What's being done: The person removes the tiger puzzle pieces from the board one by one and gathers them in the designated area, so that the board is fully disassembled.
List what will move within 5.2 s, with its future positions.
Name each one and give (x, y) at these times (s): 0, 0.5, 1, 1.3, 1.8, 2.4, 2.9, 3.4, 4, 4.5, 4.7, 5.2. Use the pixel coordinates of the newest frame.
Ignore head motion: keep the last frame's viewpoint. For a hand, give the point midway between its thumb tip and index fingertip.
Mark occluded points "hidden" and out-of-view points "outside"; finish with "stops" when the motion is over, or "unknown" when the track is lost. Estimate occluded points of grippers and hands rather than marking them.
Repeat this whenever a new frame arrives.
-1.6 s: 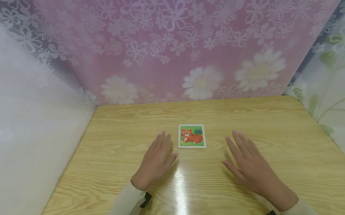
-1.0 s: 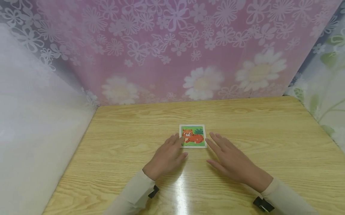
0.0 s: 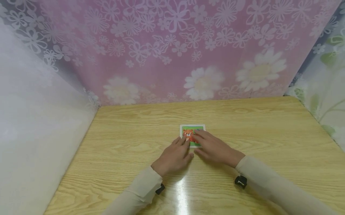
left hand: (194, 147) (194, 146) (188, 140) (188, 136) (187, 130) (186, 127) stops

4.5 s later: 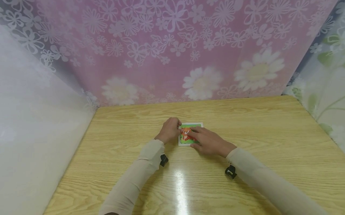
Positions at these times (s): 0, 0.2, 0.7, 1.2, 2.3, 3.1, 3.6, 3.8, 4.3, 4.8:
green and orange puzzle piece with tiger ear: (184, 128) (184, 128) (183, 127) (184, 127) (184, 127) (180, 126) (170, 125) (166, 126) (159, 127) (154, 129)
left hand: (184, 127) (185, 127) (184, 127) (185, 127) (186, 127) (182, 123) (172, 123) (168, 123) (162, 125) (157, 126)

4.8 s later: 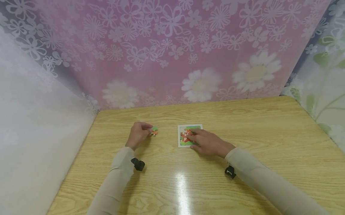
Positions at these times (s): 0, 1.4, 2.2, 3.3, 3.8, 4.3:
left hand: (157, 129) (156, 129) (177, 131) (186, 135) (186, 135) (186, 133)

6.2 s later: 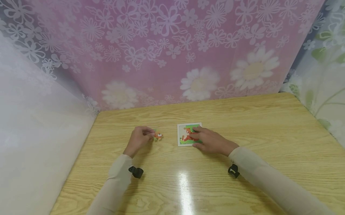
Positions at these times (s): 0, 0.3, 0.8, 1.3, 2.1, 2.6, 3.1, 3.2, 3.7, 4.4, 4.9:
left hand: (159, 134) (155, 135) (154, 137) (155, 137) (158, 135) (172, 134) (182, 138) stops

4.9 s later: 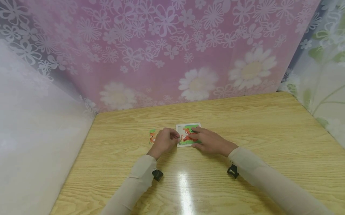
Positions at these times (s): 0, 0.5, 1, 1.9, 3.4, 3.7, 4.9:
green puzzle piece with tiger paws: (182, 139) (182, 140) (169, 142) (152, 148) stops
left hand: (184, 139) (183, 138) (171, 139) (154, 145) (157, 143) (166, 137) (188, 130)

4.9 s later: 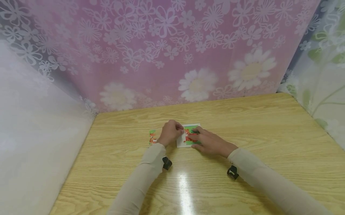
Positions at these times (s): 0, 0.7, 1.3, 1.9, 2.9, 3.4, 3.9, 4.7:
green puzzle piece with orange patch and leaves: (188, 129) (188, 129) (188, 129) (188, 128) (188, 129) (188, 128) (188, 128) (169, 128)
left hand: (187, 130) (188, 130) (188, 130) (188, 130) (188, 129) (188, 129) (187, 128) (168, 126)

